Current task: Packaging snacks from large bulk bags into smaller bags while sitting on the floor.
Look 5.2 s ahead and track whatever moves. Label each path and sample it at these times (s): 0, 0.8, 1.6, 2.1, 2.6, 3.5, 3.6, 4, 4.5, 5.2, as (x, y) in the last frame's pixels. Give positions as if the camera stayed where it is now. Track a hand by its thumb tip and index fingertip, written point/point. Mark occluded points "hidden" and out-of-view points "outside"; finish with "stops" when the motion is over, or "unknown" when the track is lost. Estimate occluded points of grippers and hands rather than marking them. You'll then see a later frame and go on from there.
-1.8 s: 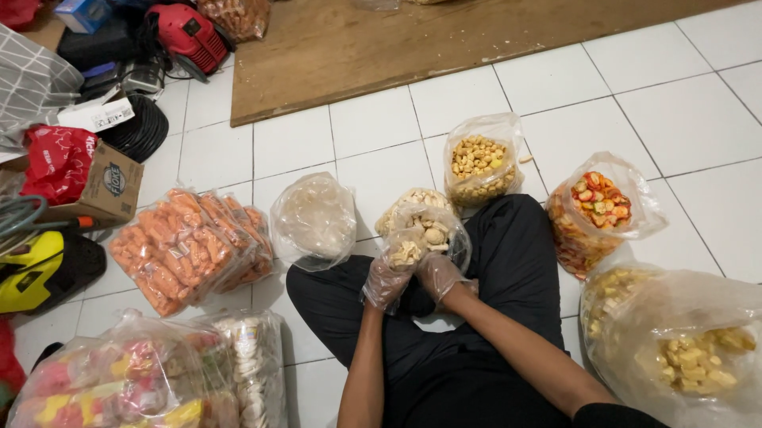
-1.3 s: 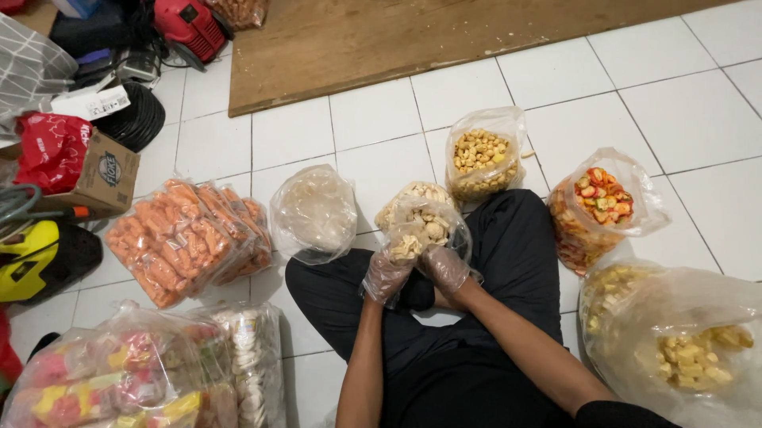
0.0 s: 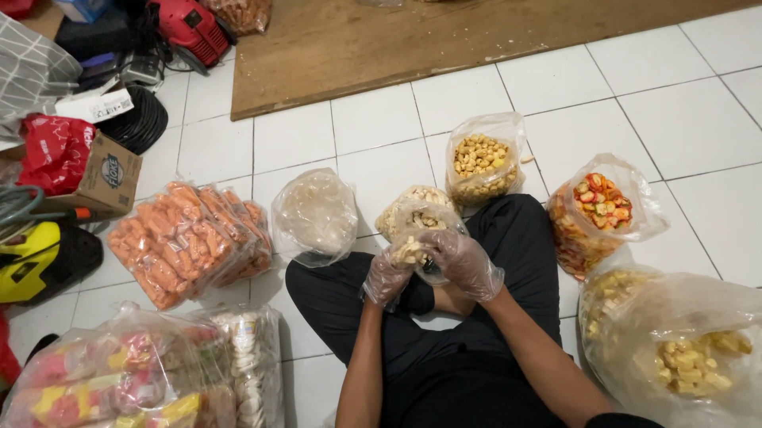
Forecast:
right hand: (424, 245)/(428, 239) (423, 257)/(410, 247) (412, 250)/(411, 240) (435, 232)/(447, 225) (414, 248)/(413, 242) (416, 266)/(417, 254) (413, 267)/(413, 254) (422, 248)/(422, 239) (430, 238)/(431, 227) (423, 241)/(429, 230)

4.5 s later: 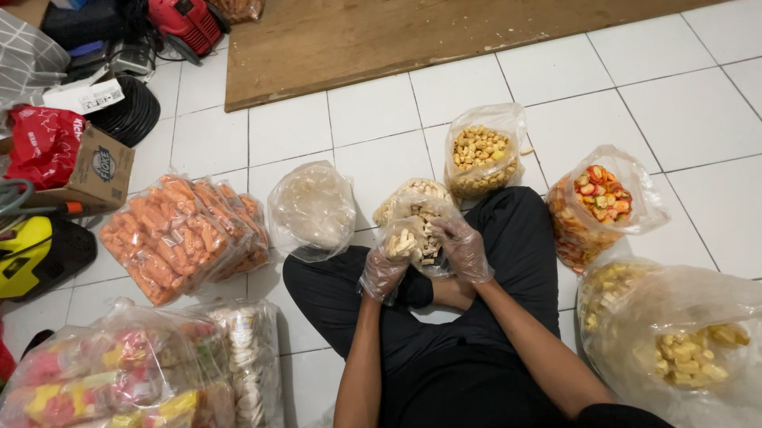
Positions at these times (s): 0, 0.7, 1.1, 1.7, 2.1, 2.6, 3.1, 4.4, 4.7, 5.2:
small clear plastic bag of pale snack slices: (399, 243) (404, 241) (404, 242) (399, 242) (397, 241) (394, 241) (392, 241) (370, 226) (369, 225) (379, 230)
left hand: (415, 250)/(399, 236) (415, 253)/(400, 238) (415, 252)/(401, 239) (416, 253)/(400, 233) (418, 253)/(399, 241) (406, 250)/(399, 240) (406, 251)/(394, 241) (379, 232)/(376, 220) (398, 232)/(384, 223) (401, 228)/(384, 221)
right hand: (430, 230)/(431, 219) (423, 234)/(430, 222) (420, 234)/(424, 228) (409, 250)/(414, 245) (406, 253)/(409, 245) (430, 223)/(429, 218) (410, 240)/(414, 214) (415, 225)/(412, 220) (407, 231)/(406, 224) (416, 233)/(414, 226)

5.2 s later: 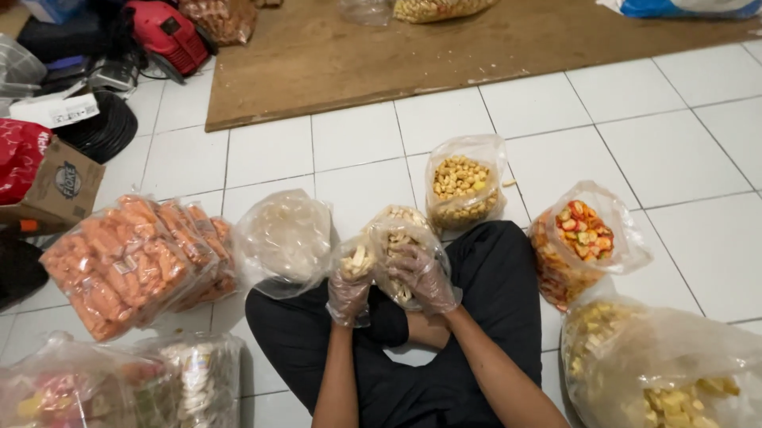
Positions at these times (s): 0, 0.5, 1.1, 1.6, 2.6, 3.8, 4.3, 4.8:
small clear plastic bag of pale snack slices: (355, 262) (361, 255) (365, 254) (364, 260) (365, 261) (368, 257) stops
left hand: (378, 260)/(360, 251) (374, 260)/(358, 239) (379, 269)/(365, 247) (381, 270)/(369, 245) (381, 266)/(376, 254) (379, 268)/(376, 265) (376, 261)/(371, 253) (375, 251)/(362, 241)
right hand: (393, 267)/(392, 259) (396, 264)/(400, 262) (377, 252)/(379, 251) (376, 257)/(382, 261) (403, 258)/(396, 250) (386, 274)/(389, 271) (389, 268)/(387, 262) (392, 266)/(395, 257)

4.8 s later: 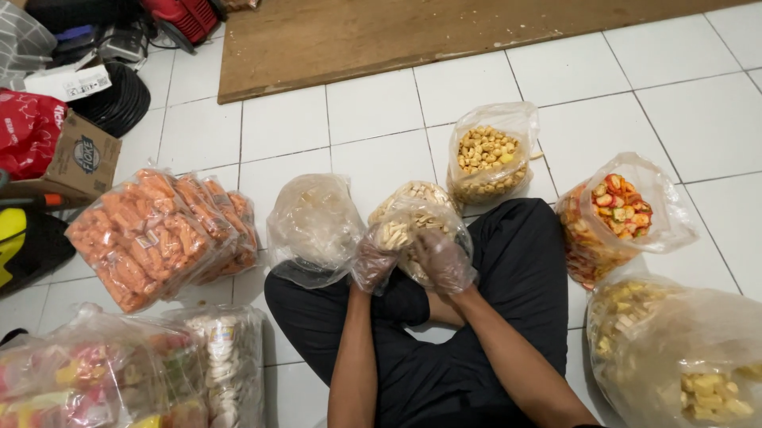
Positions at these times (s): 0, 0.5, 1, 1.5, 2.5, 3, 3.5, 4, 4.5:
left hand: (393, 227)/(380, 217) (388, 226)/(369, 217) (402, 251)/(399, 227) (391, 243)/(393, 229) (403, 231)/(375, 220) (384, 235)/(384, 225) (400, 259)/(404, 230) (393, 244)/(389, 237) (401, 244)/(384, 229)
right hand: (412, 243)/(416, 234) (426, 232)/(428, 228) (396, 249)/(399, 245) (412, 239)/(414, 238) (390, 251)/(396, 246) (432, 225)/(443, 220) (412, 241)/(416, 238) (419, 234)/(420, 224) (402, 254)/(403, 221)

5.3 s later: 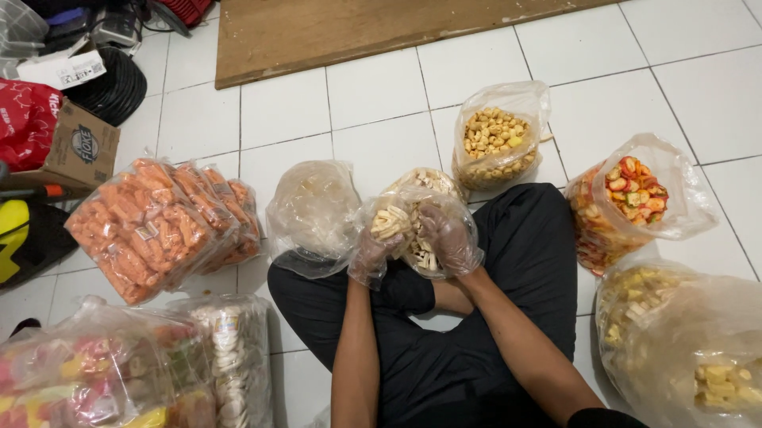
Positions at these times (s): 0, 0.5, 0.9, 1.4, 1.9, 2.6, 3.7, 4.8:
small clear plastic bag of pale snack slices: (388, 222) (395, 227) (404, 240) (403, 243) (405, 240) (388, 219) (391, 219) (414, 238)
left hand: (410, 239)/(390, 219) (415, 245)/(403, 227) (429, 258)/(418, 234) (433, 250)/(415, 234) (433, 249)/(424, 231) (408, 245)/(404, 224) (420, 237)/(382, 216) (440, 235)/(415, 217)
right hand: (420, 221)/(420, 209) (435, 213)/(433, 202) (412, 228)/(414, 226) (409, 239)/(405, 237) (414, 242)/(418, 233) (439, 216)/(434, 219) (415, 230)/(412, 220) (422, 226)/(428, 217)

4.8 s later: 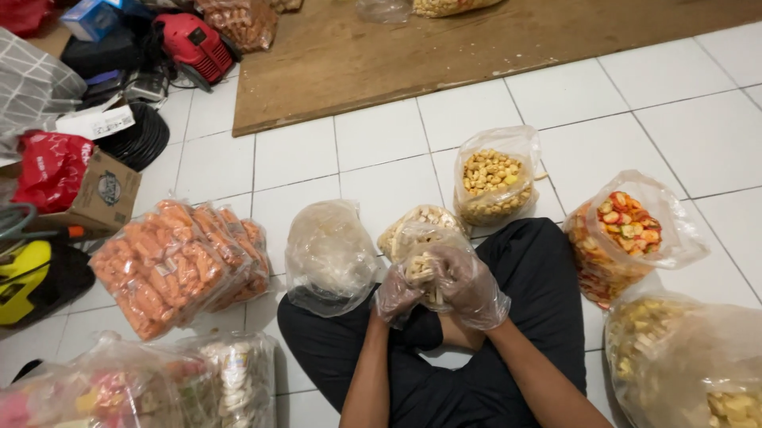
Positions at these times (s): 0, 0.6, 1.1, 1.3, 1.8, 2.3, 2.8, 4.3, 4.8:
small clear plastic bag of pale snack slices: (418, 270) (398, 257) (398, 254) (396, 255) (394, 256) (396, 257) (397, 256) (413, 266) (412, 267)
left hand: (443, 268)/(419, 251) (416, 274)/(411, 262) (414, 271)/(409, 259) (415, 268)/(403, 256) (424, 274)/(409, 264) (414, 276)/(418, 266) (427, 274)/(409, 265) (434, 276)/(425, 262) (443, 273)/(421, 266)
right hand: (425, 258)/(431, 249) (441, 250)/(434, 249) (421, 274)/(417, 249) (423, 274)/(421, 252) (422, 259)/(421, 244) (421, 252)/(427, 248) (426, 252)/(434, 251) (420, 271)/(421, 260) (419, 268)/(420, 267)

